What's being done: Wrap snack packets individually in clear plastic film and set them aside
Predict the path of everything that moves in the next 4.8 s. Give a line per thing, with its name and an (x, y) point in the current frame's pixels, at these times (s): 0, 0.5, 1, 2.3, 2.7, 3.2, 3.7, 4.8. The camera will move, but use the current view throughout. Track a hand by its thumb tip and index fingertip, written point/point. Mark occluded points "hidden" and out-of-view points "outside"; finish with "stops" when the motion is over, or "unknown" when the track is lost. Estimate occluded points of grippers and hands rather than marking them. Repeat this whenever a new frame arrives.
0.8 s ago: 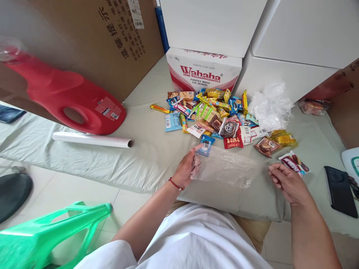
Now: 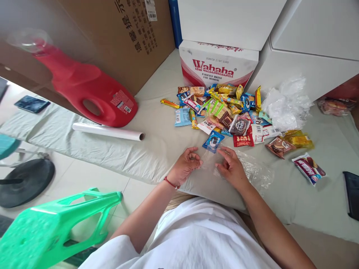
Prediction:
clear plastic film sheet: (236, 166) (235, 166) (233, 168) (226, 173) (210, 175) (226, 162) (225, 161) (214, 168)
left hand: (205, 163)/(198, 149) (205, 161)/(201, 165) (205, 158)/(201, 162) (208, 157)/(204, 159) (192, 146)/(191, 149) (191, 143)/(193, 144) (199, 141)/(200, 143) (203, 152)/(198, 158)
right hand: (217, 164)/(215, 150) (220, 162)/(219, 154) (226, 161)/(224, 161) (223, 163)/(221, 165) (230, 170)/(227, 173) (259, 153)/(262, 156) (247, 172)/(240, 158) (235, 179)/(229, 176)

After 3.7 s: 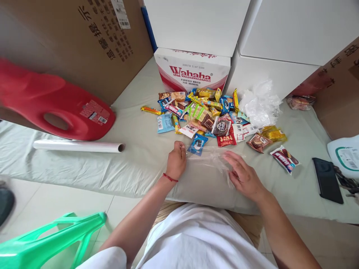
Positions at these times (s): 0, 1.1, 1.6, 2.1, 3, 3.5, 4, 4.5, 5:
clear plastic film sheet: (210, 163) (199, 172) (215, 169) (213, 167) (215, 173) (213, 176) (213, 177) (210, 180) (210, 180)
left hand: (182, 146)/(184, 148) (186, 157)/(183, 164) (191, 152)/(186, 159) (192, 152)/(189, 161) (191, 179)/(194, 180) (199, 156)/(203, 154) (200, 169)/(202, 156) (193, 165)/(193, 150) (193, 164)/(191, 150)
right hand: (229, 171)/(221, 158) (218, 179)/(212, 178) (249, 179)/(243, 177) (221, 199)/(217, 172) (198, 201)/(195, 200) (197, 213)/(189, 211) (227, 169)/(226, 156) (210, 141)/(207, 134) (231, 118)/(231, 119)

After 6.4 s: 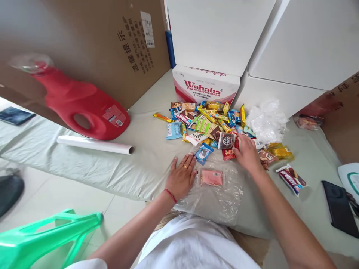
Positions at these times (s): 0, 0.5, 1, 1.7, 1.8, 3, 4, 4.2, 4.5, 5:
clear plastic film sheet: (213, 193) (213, 193) (213, 193) (213, 193) (213, 193) (213, 193) (208, 183) (208, 177) (209, 177) (212, 177)
dark brown snack packet with white edges: (227, 140) (241, 153) (206, 178) (210, 179) (206, 177) (206, 181) (211, 183) (211, 183) (211, 183) (213, 181)
left hand: (195, 171)/(197, 158) (196, 171)/(197, 157) (195, 171)/(197, 158) (196, 171)/(197, 158) (196, 171)/(198, 158) (193, 170)/(194, 158) (173, 191)/(177, 193) (183, 170)/(180, 176) (184, 158)/(179, 153) (205, 189)/(215, 185)
right hand: (233, 147)/(235, 134) (237, 154)/(240, 148) (209, 186)/(205, 171) (213, 190)/(210, 169) (209, 187)/(206, 167) (206, 191)/(207, 171) (234, 207)/(230, 207) (235, 190)/(233, 193) (247, 190)/(243, 183) (238, 188)/(235, 186)

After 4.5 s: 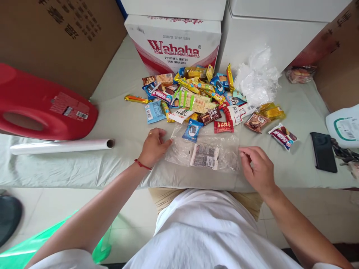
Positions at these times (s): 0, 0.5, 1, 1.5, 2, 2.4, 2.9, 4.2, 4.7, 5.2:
clear plastic film sheet: (204, 152) (206, 151) (204, 148) (196, 155) (196, 156) (215, 157) (213, 159) hidden (296, 66) (287, 72)
dark brown snack packet with white edges: (204, 157) (207, 156) (207, 157) (201, 157) (202, 157) (215, 158) (209, 159) hidden (296, 66) (287, 72)
left hand: (172, 139)/(166, 135) (199, 164)/(209, 159) (203, 157)/(209, 152) (174, 148)/(179, 148) (183, 153)/(177, 156) (204, 155)/(211, 156) (205, 158)/(201, 154) unknown
right hand: (241, 157)/(236, 152) (233, 157)/(229, 156) (211, 132)/(210, 134) (210, 167)/(195, 161) (208, 172)/(194, 167) (219, 177)/(211, 173) (226, 162)/(225, 164) unknown

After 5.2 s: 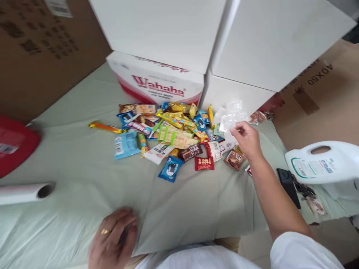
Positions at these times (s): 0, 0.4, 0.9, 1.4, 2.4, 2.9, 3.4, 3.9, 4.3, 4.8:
clear plastic film sheet: (229, 125) (176, 179) (176, 186) (171, 181) (182, 178) (181, 182) (179, 181) (183, 183) (186, 179) (177, 190)
crumpled clear plastic film: hidden (185, 120) (186, 125) (231, 113) (223, 116) stops
left hand: (132, 226)/(135, 222) (168, 170)/(183, 177) (178, 184)/(176, 182) (173, 180)/(174, 175) (178, 180)/(179, 182) (171, 171)/(173, 176) (168, 178)/(175, 174) (176, 181)/(177, 182) (173, 188)/(179, 171) (161, 164)/(163, 172)
right hand: (229, 129)/(232, 131) (181, 177)/(184, 174) (194, 126)/(200, 120) (232, 114)/(239, 110) (187, 180)/(192, 182) (210, 178)/(212, 179) (178, 187)/(181, 187) (186, 182)/(190, 184) (192, 179)/(195, 181) (200, 178)/(202, 182)

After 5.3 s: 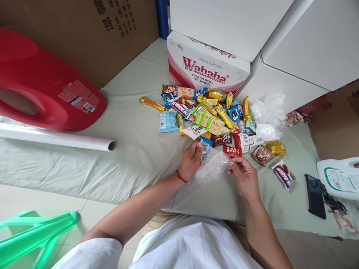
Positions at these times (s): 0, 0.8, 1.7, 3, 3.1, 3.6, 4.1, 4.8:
clear plastic film sheet: (213, 166) (223, 162) (221, 173) (205, 184) (206, 186) (213, 182) (205, 179) (207, 181)
left hand: (204, 144)/(202, 152) (198, 137)/(196, 145) (207, 145)/(205, 155) (193, 169)/(190, 173) (188, 166)/(185, 171) (185, 165)/(183, 170) (188, 173)/(183, 183) (171, 199)/(183, 195)
right hand: (230, 162)/(230, 163) (261, 177)/(262, 177) (211, 176)/(211, 180) (223, 181)/(221, 183) (230, 183)/(229, 184) (243, 182)/(242, 181) (235, 188)/(234, 190) (238, 178)/(237, 180)

